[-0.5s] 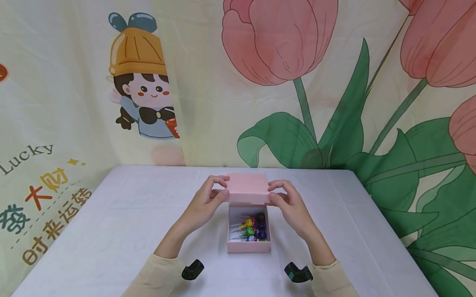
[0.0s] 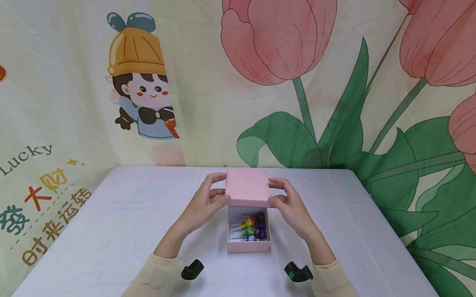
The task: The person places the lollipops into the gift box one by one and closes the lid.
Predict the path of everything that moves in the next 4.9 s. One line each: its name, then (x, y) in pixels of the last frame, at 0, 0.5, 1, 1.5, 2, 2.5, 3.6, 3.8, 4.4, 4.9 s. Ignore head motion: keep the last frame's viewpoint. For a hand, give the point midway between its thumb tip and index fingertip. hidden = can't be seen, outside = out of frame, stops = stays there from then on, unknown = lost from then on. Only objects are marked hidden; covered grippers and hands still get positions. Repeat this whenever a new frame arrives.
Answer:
pink gift box lid: (247, 186) (248, 187) (249, 191) (249, 193) (250, 202) (249, 212) (248, 221) (248, 221) stops
left hand: (217, 185) (217, 186) (219, 191) (220, 192) (220, 198) (218, 208) (217, 216) stops
right hand: (256, 187) (256, 188) (256, 191) (256, 193) (256, 201) (255, 210) (256, 218) stops

